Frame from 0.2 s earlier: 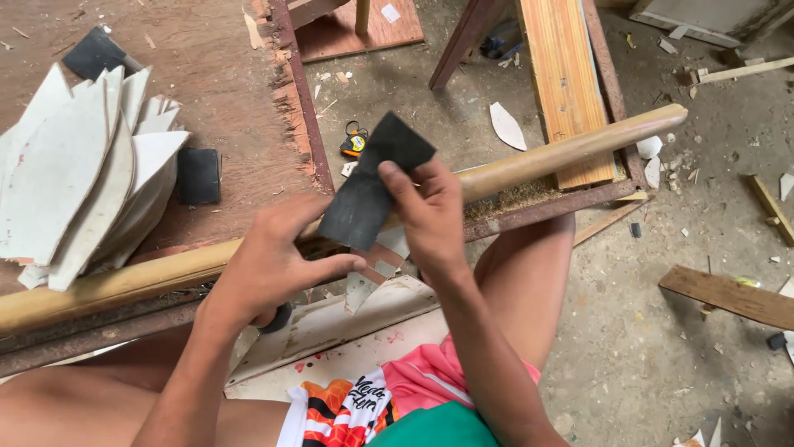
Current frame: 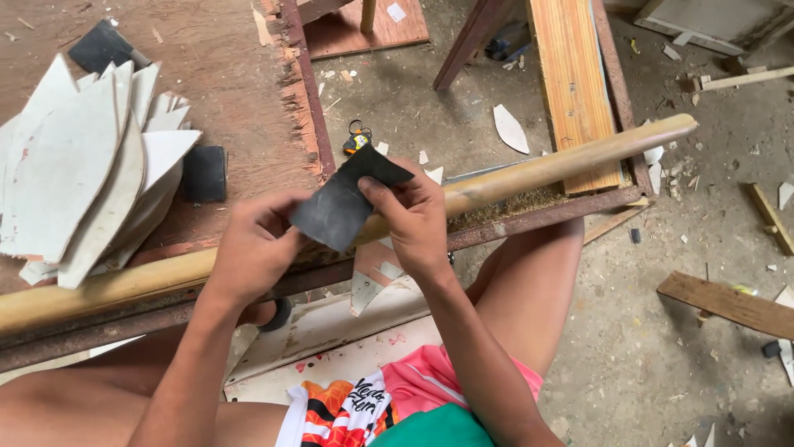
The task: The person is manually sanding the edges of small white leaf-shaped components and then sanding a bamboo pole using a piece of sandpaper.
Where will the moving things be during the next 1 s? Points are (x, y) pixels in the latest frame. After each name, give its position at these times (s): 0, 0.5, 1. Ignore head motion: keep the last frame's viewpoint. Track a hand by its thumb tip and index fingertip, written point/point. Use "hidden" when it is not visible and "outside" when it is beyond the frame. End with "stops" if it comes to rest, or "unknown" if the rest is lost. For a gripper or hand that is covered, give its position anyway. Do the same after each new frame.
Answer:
left hand: (318, 224)/(326, 204) (334, 217)/(324, 181) (319, 283)/(323, 312)
right hand: (366, 180)/(368, 165) (367, 220)/(354, 177) (347, 218)/(367, 166)

